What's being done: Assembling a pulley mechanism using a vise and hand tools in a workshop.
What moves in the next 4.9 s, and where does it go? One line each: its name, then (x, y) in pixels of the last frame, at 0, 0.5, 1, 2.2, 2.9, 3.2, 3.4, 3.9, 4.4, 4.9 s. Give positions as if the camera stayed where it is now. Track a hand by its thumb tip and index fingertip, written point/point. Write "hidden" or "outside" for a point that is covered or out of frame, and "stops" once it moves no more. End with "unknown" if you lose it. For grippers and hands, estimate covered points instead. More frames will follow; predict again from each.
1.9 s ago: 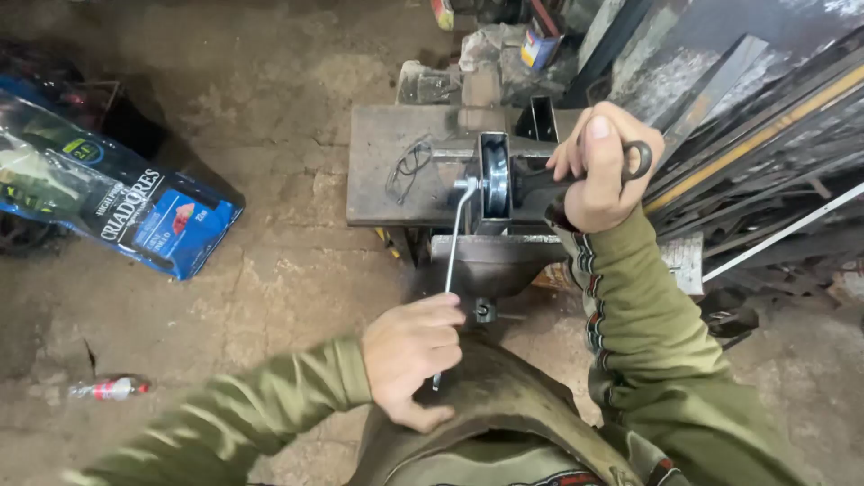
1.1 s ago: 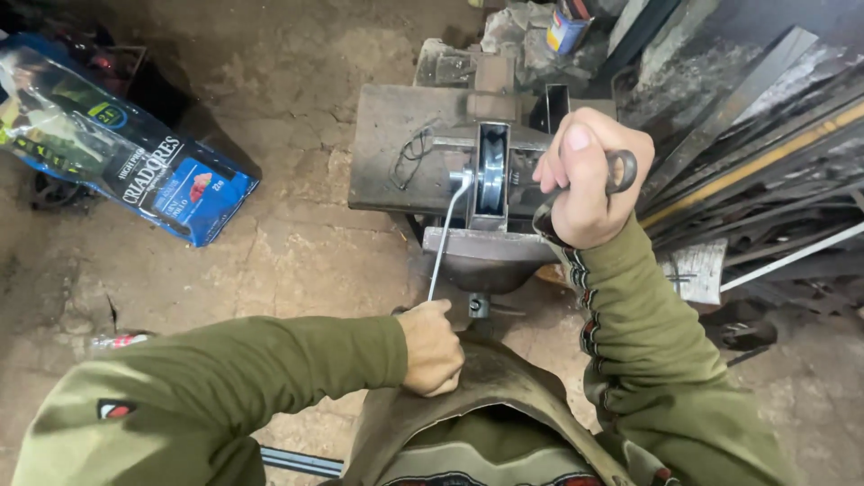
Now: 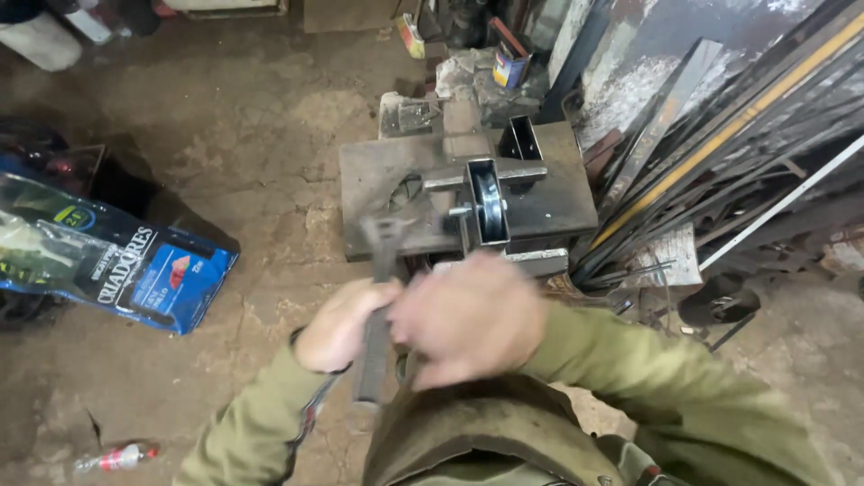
silver combination wrench: hidden hidden hidden hidden hidden hidden (301, 359) (357, 328) (385, 321) (373, 274)
dark adjustable wrench: (377, 308) (338, 338) (336, 337) (367, 377) (374, 394) (366, 384) (349, 325) (444, 295) (508, 328) (526, 288)
left hand: (387, 288)/(403, 316) (338, 313)/(346, 330) (340, 314)/(342, 341) (372, 354)/(371, 378) (377, 375)/(383, 398) (371, 370)/(379, 392) (364, 332)/(369, 351) (446, 330)/(436, 329) (475, 334)/(467, 327) (402, 309)/(403, 319)
right hand: (415, 356)/(427, 303) (484, 219)/(496, 184) (479, 206)/(493, 167) (566, 370)/(580, 378) (537, 350)/(559, 348) (529, 343)/(550, 345) (477, 356)/(484, 347) (430, 394)/(425, 317) (524, 354)/(526, 326) (530, 317)/(517, 300)

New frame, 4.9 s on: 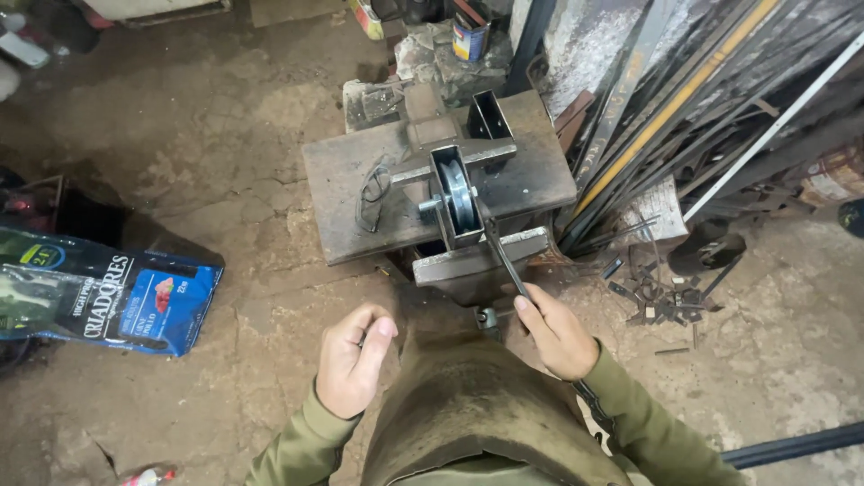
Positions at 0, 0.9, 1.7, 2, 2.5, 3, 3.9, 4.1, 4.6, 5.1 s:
silver combination wrench: (347, 293) (285, 178) (335, 342) (276, 304) (354, 279) (421, 279) (420, 297) (433, 297) stops
dark adjustable wrench: (513, 274) (508, 269) (499, 266) (502, 267) (501, 266) (503, 268) (501, 276) (496, 283) (494, 275) (504, 272)
left hand: (385, 321)/(389, 331) (72, 72)/(171, 126) (258, 280)/(287, 281) (191, 260)/(241, 258) (278, 396)/(347, 308) (433, 435)/(415, 369) (452, 434)/(446, 372) (475, 421)/(466, 363) (493, 375)/(468, 360) (488, 376)/(457, 354)
right hand: (521, 304)/(506, 286) (505, 307)/(499, 253) (499, 308)/(494, 252) (502, 308)/(493, 254) (503, 311)/(495, 254) (508, 310)/(498, 252) (501, 316)/(493, 258) (497, 317)/(483, 264) (498, 312)/(490, 256) (510, 315)/(492, 262)

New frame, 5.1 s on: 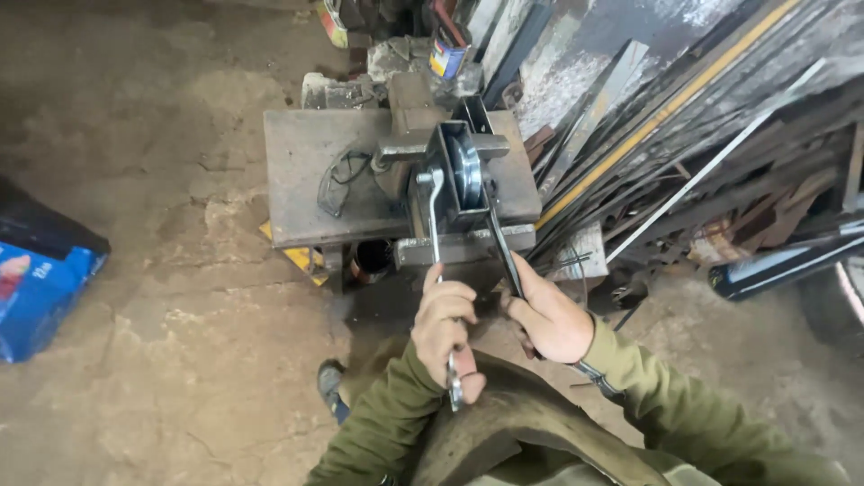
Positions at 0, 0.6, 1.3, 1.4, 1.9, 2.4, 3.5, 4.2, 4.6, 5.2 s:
silver combination wrench: (437, 267) (441, 272) (393, 87) (385, 89) (345, 143) (417, 175) (361, 110) (351, 190) (327, 181) (335, 166)
dark adjustable wrench: (508, 259) (508, 259) (517, 246) (522, 244) (511, 244) (516, 243) (512, 259) (531, 197) (523, 169) (528, 160)
small hex nut: (433, 177) (434, 176) (418, 183) (411, 183) (394, 204) (464, 156) (405, 199) (440, 203) (440, 203) (433, 194)
left hand: (496, 365)/(462, 339) (464, 324)/(461, 332) outside outside (332, 82)/(325, 88) (343, 208)/(372, 224) (347, 20)/(338, 33) (337, 198)/(352, 178) (309, 246)/(329, 218) (429, 164)/(426, 187)
right hand: (512, 304)/(493, 248) (512, 304)/(493, 245) (526, 297)/(505, 236) (529, 292)/(512, 232) (519, 296)/(506, 237) (516, 298)/(510, 235) (513, 305)/(501, 244) (521, 218)/(534, 200) (539, 179)/(540, 184) (486, 166)/(472, 186)

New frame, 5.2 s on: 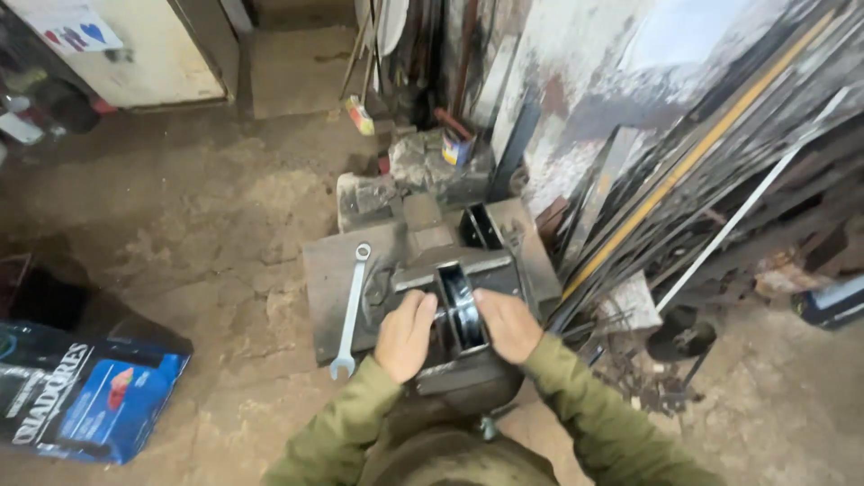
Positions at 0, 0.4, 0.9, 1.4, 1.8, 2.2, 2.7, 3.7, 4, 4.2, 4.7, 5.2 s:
left hand: (430, 303)/(433, 317) (397, 297)/(430, 320) (395, 300)/(435, 323) (413, 299)/(433, 338) (419, 302)/(435, 347) (430, 303)/(428, 328) (433, 305)/(429, 325) (435, 308)/(429, 335) (431, 305)/(427, 327) (428, 303)/(429, 322) (433, 305)/(427, 332) (430, 303)/(424, 344)

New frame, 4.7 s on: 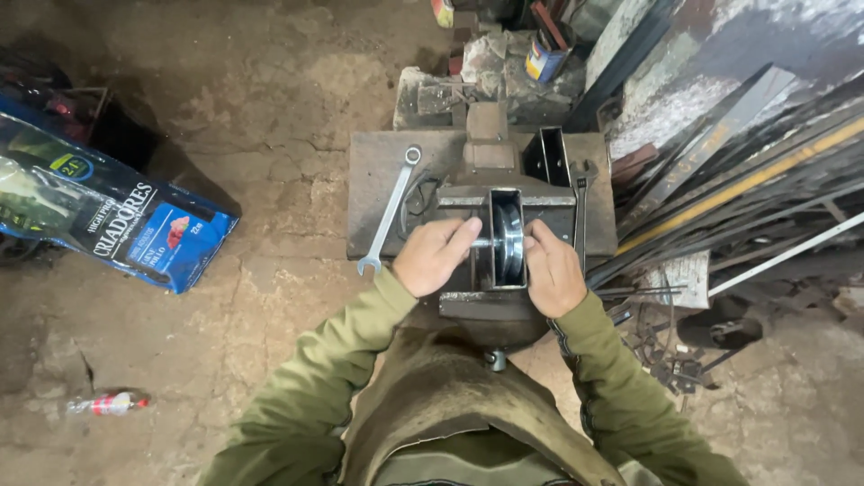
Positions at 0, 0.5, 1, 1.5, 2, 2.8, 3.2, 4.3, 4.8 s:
shiny steel pulley wheel: (508, 240) (508, 240) (508, 240) (508, 240) (512, 256) (506, 241) (506, 241) (509, 268) (508, 273)
silver axle bolt: (482, 243) (479, 237) (480, 242) (482, 242) (485, 242) (491, 243) (492, 244) hidden (544, 244)
left hand: (476, 227)/(461, 253) (472, 225)/(455, 264) (469, 228)/(458, 256) (448, 231)/(452, 251) (514, 230)/(518, 230) (478, 238)/(472, 265) (480, 245)/(479, 264) (502, 249)/(485, 237) (504, 252)/(486, 240)
right hand: (531, 237)/(525, 243) (529, 237)/(526, 243) (530, 237)/(526, 244) (530, 227)/(523, 245) (530, 230)/(511, 228) (533, 222)/(520, 256) (528, 226)/(512, 261) (530, 242)/(534, 237) (556, 240)/(562, 234)

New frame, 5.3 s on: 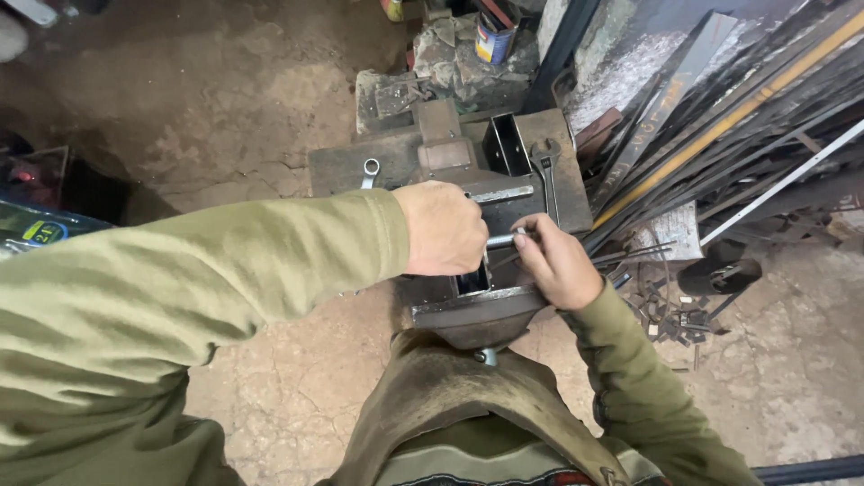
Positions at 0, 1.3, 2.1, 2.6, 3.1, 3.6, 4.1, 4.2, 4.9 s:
shiny steel pulley wheel: hidden hidden hidden (459, 269) (460, 262) (552, 270) (634, 334) (632, 347) (639, 421)
silver axle bolt: (502, 240) (558, 221) (523, 209) (523, 209) (523, 209) (523, 209) (523, 209) hidden hidden
left hand: (459, 256)/(440, 245) (461, 257)/(440, 251) (452, 252)/(441, 245) (446, 244)/(447, 234) (445, 232)/(448, 222) (418, 186)/(424, 168) (506, 245)/(480, 237) (576, 232)/(548, 220) (533, 203)/(528, 202)
right hand: (521, 240)/(520, 231) (574, 232)/(571, 216) (455, 290)/(491, 230) (430, 259)/(458, 244) (436, 251)/(455, 240) (563, 283)/(559, 264) (660, 356)/(640, 333) (659, 359)/(643, 333) (656, 419)/(635, 396)

